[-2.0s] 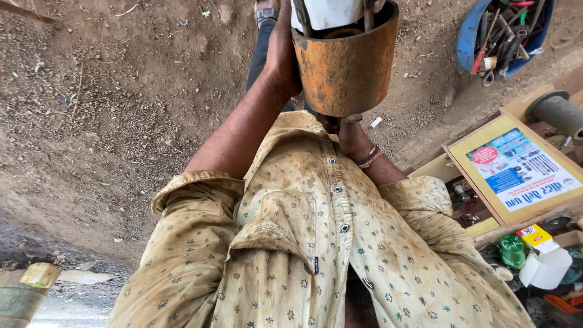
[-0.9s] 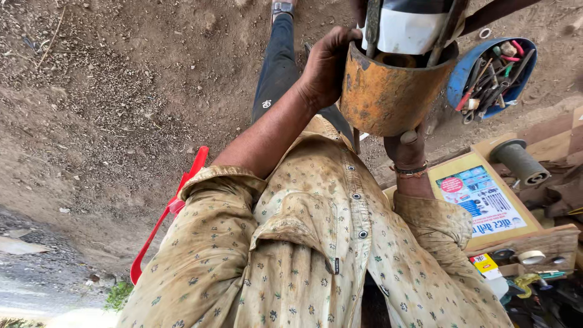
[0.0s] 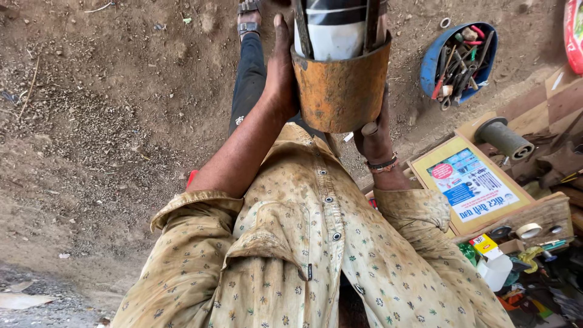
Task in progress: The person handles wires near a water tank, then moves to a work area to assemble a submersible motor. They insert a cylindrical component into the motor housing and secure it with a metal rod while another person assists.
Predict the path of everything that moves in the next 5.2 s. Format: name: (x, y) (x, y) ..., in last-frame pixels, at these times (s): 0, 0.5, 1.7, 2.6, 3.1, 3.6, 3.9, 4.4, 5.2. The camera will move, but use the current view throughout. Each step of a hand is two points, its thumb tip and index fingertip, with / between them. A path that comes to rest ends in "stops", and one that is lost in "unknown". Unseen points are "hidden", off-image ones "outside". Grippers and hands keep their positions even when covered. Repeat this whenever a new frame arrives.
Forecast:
rusty orange cylindrical motor end housing: (341, 89) (345, 93) (324, 64) (319, 49) (313, 53) (309, 32) outside (345, 20) (372, 24)
left hand: (276, 26)/(305, 31) (279, 25)/(305, 28) (271, 33)/(308, 27) (271, 24)/(302, 14) (263, 27)/(299, 24) (239, 27)/(277, 6) (248, 50)/outside (268, 51)/outside (302, 34)/outside
right hand: (373, 130)/(378, 78) (373, 136)/(379, 84) (355, 108)/(365, 58) (315, 113)/(313, 118) (347, 107)/(356, 82) (334, 70)/(365, 16) (352, 34)/outside (385, 37)/outside (408, 42)/outside

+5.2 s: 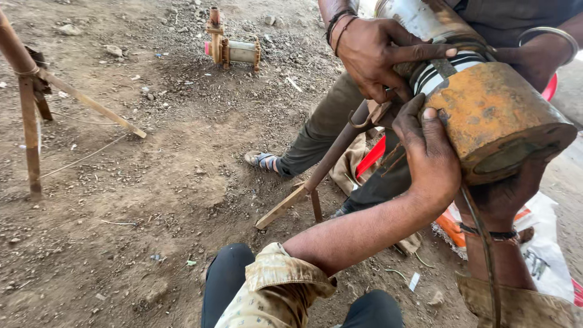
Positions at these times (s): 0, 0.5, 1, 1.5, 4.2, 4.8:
rusty orange cylindrical motor end housing: (496, 123) (497, 123) (494, 126) (502, 127) (469, 157) (465, 123)
left hand: (428, 112)/(419, 95) (447, 87)/(444, 47) (434, 88)/(440, 68) (438, 98)/(427, 75) (450, 115)/(446, 74) (400, 88)/(434, 62)
right hand: (543, 154)/(531, 120) (546, 158)/(534, 118) (541, 156)/(523, 128) (547, 157)/(528, 127) (521, 174)/(505, 145) (518, 158)/(495, 124)

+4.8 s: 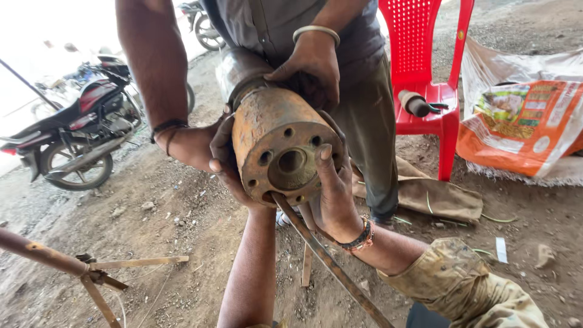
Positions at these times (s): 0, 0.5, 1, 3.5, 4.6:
rusty orange cylindrical motor end housing: (284, 146) (292, 141) (305, 136) (322, 162) (292, 135)
left hand: (207, 165)/(230, 119) (216, 165)/(238, 122) (218, 152)/(250, 116) (243, 159)/(231, 140) (256, 162)/(238, 116)
right hand: (328, 152)/(319, 122) (340, 148)/(333, 123) (353, 153)/(341, 124) (359, 165)/(372, 138) (347, 149)/(330, 124)

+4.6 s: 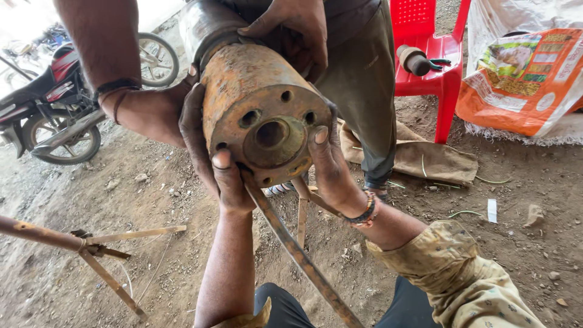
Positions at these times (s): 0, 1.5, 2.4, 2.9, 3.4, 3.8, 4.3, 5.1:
rusty orange cylindrical motor end housing: (262, 117) (263, 112) (267, 109) (266, 110) (272, 107) (257, 121) (269, 106) (279, 105)
left hand: (216, 155)/(198, 96) (208, 157)/(201, 97) (218, 152)/(202, 96) (215, 153)/(203, 94) (230, 144)/(215, 88) (209, 165)/(193, 115) (224, 144)/(201, 95) (274, 103)/(286, 40)
right hand: (326, 131)/(310, 98) (295, 13)/(277, 19) (342, 47)/(293, 34) unknown

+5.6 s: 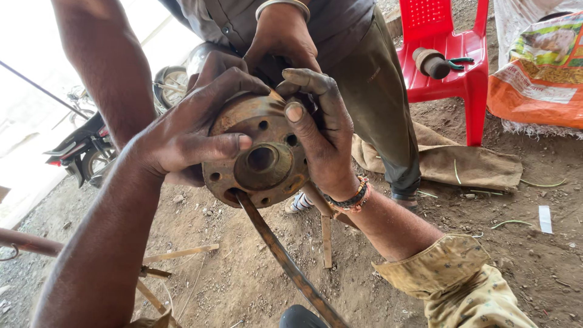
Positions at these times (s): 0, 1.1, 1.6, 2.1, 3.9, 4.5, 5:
right hand: (293, 109)/(291, 85) (295, 137)/(276, 113) (299, 134)/(287, 111) (285, 54)/(286, 50) unknown

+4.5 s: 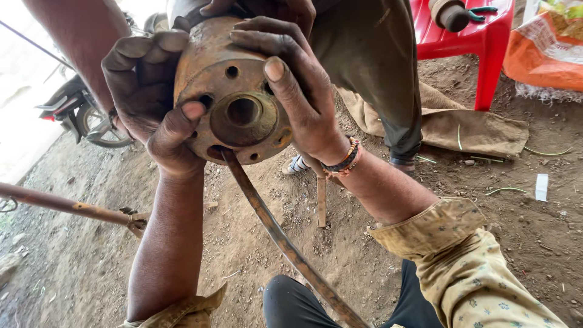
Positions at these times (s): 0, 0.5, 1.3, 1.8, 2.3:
rusty orange cylindrical motor end housing: (235, 96) (232, 99) (270, 63) (204, 81) (239, 69)
left hand: (193, 106)/(142, 48) (172, 129)/(142, 78) (429, 151)/(426, 133) (395, 122)/(388, 89) (113, 104)/(107, 82)
right hand: (279, 68)/(249, 49) (284, 67)/(260, 45) (305, 59)/(325, 14) (188, 1)/outside (295, 37)/outside

